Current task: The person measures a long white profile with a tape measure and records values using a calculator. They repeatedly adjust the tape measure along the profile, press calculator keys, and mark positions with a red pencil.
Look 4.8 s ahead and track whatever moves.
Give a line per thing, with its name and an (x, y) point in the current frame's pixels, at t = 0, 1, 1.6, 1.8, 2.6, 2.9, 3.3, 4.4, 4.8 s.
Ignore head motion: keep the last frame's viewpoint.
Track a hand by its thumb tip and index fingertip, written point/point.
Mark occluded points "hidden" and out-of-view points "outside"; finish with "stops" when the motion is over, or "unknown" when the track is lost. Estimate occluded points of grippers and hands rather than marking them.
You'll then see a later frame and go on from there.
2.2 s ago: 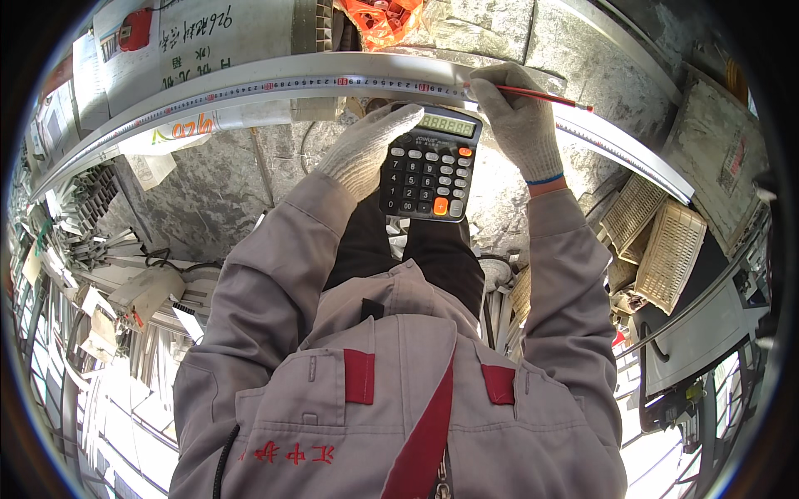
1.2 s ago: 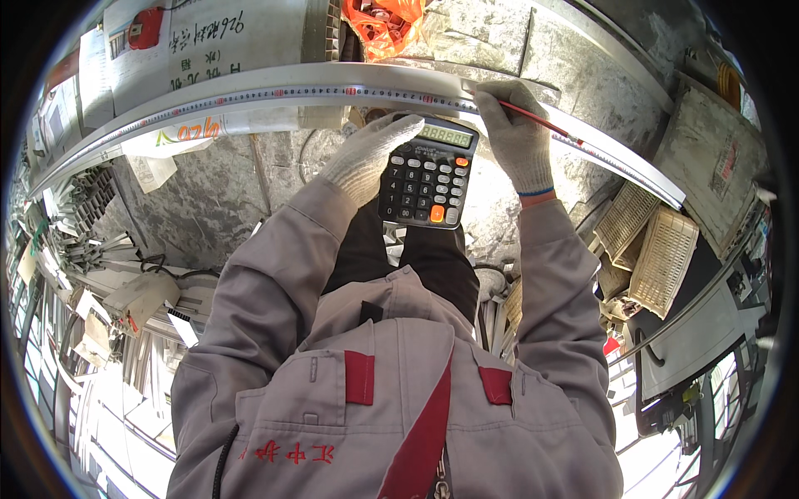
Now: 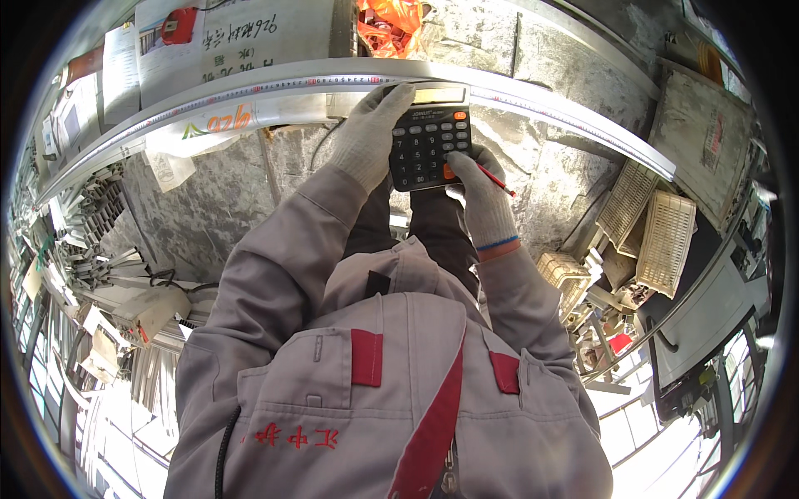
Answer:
black desk calculator: (429, 140) (427, 141) (419, 139) (421, 143) (466, 159) (460, 158) (456, 157) (460, 168) (460, 172)
red pencil: (492, 178) (451, 175) (497, 196) (510, 201) (573, 129) (559, 108) (563, 113) (543, 102) (542, 103)
left hand: (406, 88)/(417, 87) (402, 96)/(413, 94) (393, 89)/(417, 94) (397, 90)/(420, 95) (451, 114)/(454, 113) (445, 115)/(446, 115) (444, 113)/(444, 113) (451, 125)/(452, 126) (449, 130)/(450, 130)
right hand: (457, 156)/(451, 150) (410, 166)/(443, 145) (458, 177)/(453, 163) (476, 173)/(465, 156) (544, 113)/(540, 107) (527, 96)/(521, 93) (528, 98)/(524, 96) (501, 93)/(499, 91) (501, 92)/(499, 90)

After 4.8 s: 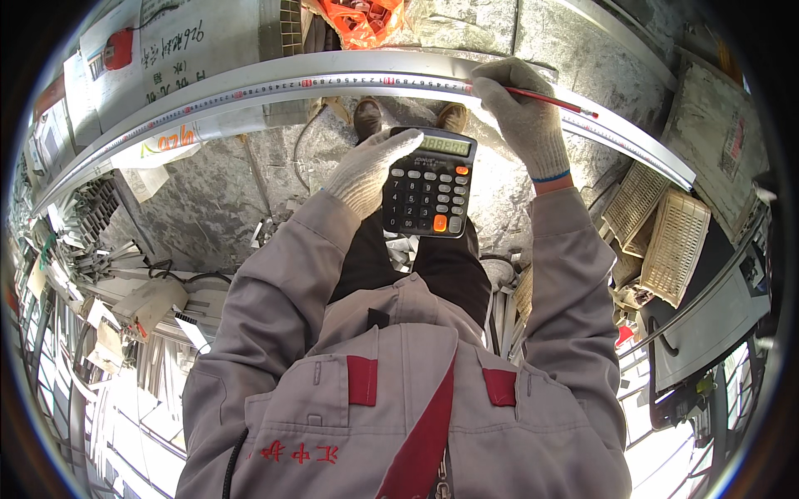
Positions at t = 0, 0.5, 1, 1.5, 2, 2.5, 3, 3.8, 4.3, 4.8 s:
black desk calculator: (428, 183) (430, 185) (429, 185) (429, 186) (424, 187) (421, 187) (416, 168) (432, 158) (432, 154) (424, 156)
red pencil: (536, 97) (534, 97) (533, 98) (532, 99) (539, 110) (538, 110) (520, 198) (503, 197) (492, 196) (482, 204)
left hand: (414, 133)/(418, 131) (418, 135)/(422, 135) (418, 134)/(423, 134) (416, 135)/(421, 135) (409, 137)/(414, 137) (403, 138)/(412, 138) (390, 117)/(399, 114) (404, 111)/(416, 107) (395, 109)/(407, 104) (383, 109)/(396, 104)
right hand: (478, 83)/(477, 80) (476, 84)/(475, 80) (476, 84)/(475, 81) (475, 84)/(476, 81) (483, 84)/(482, 82) (484, 80)/(485, 78) (483, 166)/(474, 152) (460, 178)/(467, 160) (444, 189)/(467, 160) (434, 203)/(465, 163)

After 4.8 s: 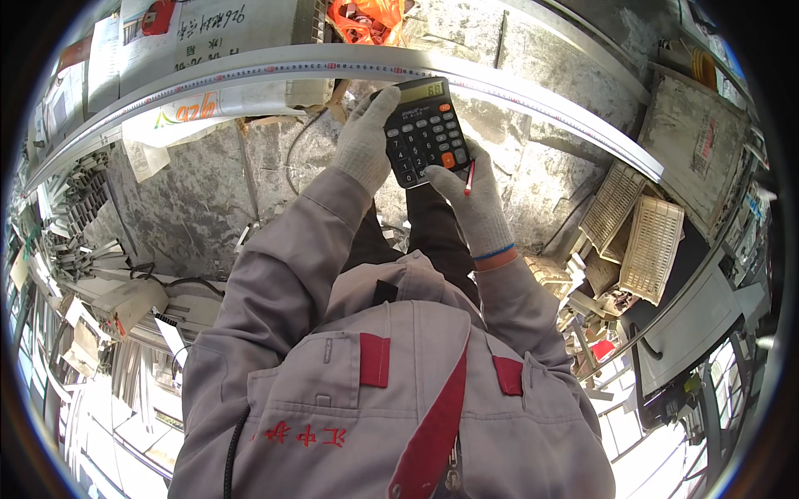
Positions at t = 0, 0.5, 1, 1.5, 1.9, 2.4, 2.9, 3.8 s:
red pencil: (471, 175) (495, 177) (520, 187) (518, 185) (516, 187) (505, 182) (507, 178) (504, 172)
left hand: (394, 91)/(403, 90) (409, 93)/(422, 92) (412, 99)/(423, 100) (400, 102)/(412, 104) (398, 105)/(406, 106) (394, 101)/(403, 103) (396, 100)/(403, 101) (410, 99)/(415, 99)
right hand: (431, 169)/(456, 144) (470, 160)/(470, 144) (485, 160)/(471, 149) (479, 160)/(466, 151) (475, 163)/(462, 153) (462, 170)/(460, 153) (466, 160)/(459, 151) (465, 155)/(457, 152)

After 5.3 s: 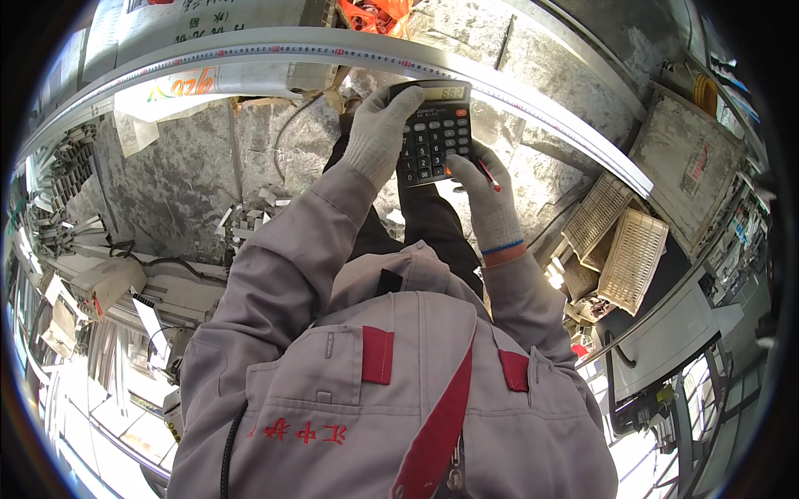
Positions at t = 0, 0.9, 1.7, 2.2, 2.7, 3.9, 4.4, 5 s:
black desk calculator: (433, 133) (429, 129) (431, 144) (423, 152) (430, 148) (438, 154) (439, 160) (438, 163)
red pencil: (487, 173) (502, 180) (564, 150) (573, 137) (576, 137) (548, 107) stops
left hand: (419, 93)/(420, 93) (414, 87)/(419, 87) (413, 94)/(427, 99) (411, 101)/(416, 107) (424, 100)/(426, 106) (432, 107)/(435, 110) (435, 115)/(439, 123) (436, 118)/(438, 124)
right hand: (456, 159)/(455, 146) (470, 166)/(462, 148) (543, 122)/(529, 113) (545, 110)/(542, 107) (554, 111)/(547, 108) (508, 91)/(503, 88) stops

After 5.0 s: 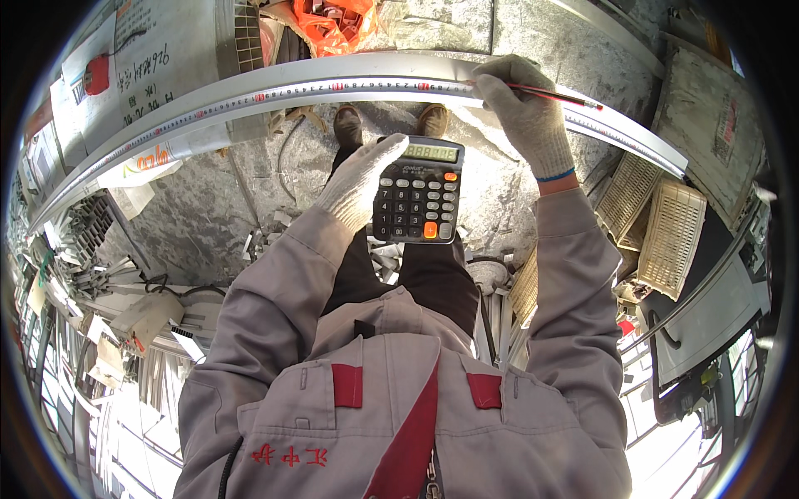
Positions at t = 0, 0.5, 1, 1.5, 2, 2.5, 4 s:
black desk calculator: (416, 191) (416, 190) (412, 192) (406, 207) (400, 210) (403, 187) (404, 170)
red pencil: (539, 92) (539, 94) (548, 101) (543, 116) (542, 114) (548, 129) (478, 201)
left hand: (402, 137)/(409, 142) (401, 136)/(409, 142) (397, 138)/(406, 142) (383, 152)/(397, 155) (377, 158)/(387, 159) (379, 133)/(388, 130) (370, 120)/(383, 118)
right hand: (481, 80)/(477, 80) (478, 80)/(476, 78) (494, 76)/(488, 73) (498, 85)/(494, 79) (497, 84)/(493, 78) (507, 94)/(500, 81) (434, 186)/(430, 179)

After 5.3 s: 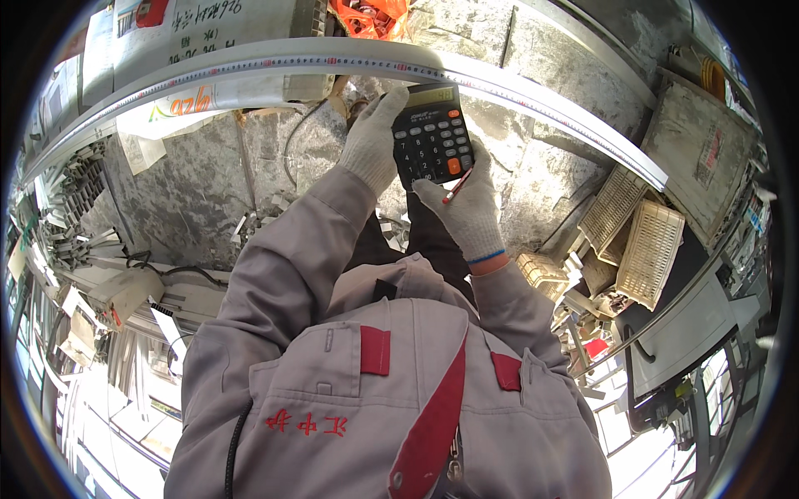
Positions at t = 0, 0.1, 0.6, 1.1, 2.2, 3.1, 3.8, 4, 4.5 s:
black desk calculator: (431, 136) (428, 136) (431, 143) (435, 146) (440, 158) (456, 154) stops
red pencil: (459, 185) (469, 184) (506, 201) (511, 206) (591, 163) (569, 126) (599, 138) (601, 137) (591, 130)
left hand: (403, 90)/(416, 92) (402, 90)/(415, 92) (403, 94)/(419, 98) (407, 102)/(424, 106) (425, 109)/(431, 111) (444, 108)/(451, 107) (451, 106)/(452, 104) stops
right hand: (420, 185)/(467, 144) (428, 184)/(463, 146) (475, 182)/(467, 162) (478, 188)/(470, 166) (573, 135)/(556, 126) (535, 100)/(531, 94) (573, 114)/(568, 111) (573, 114)/(566, 110) (560, 109)/(555, 106)

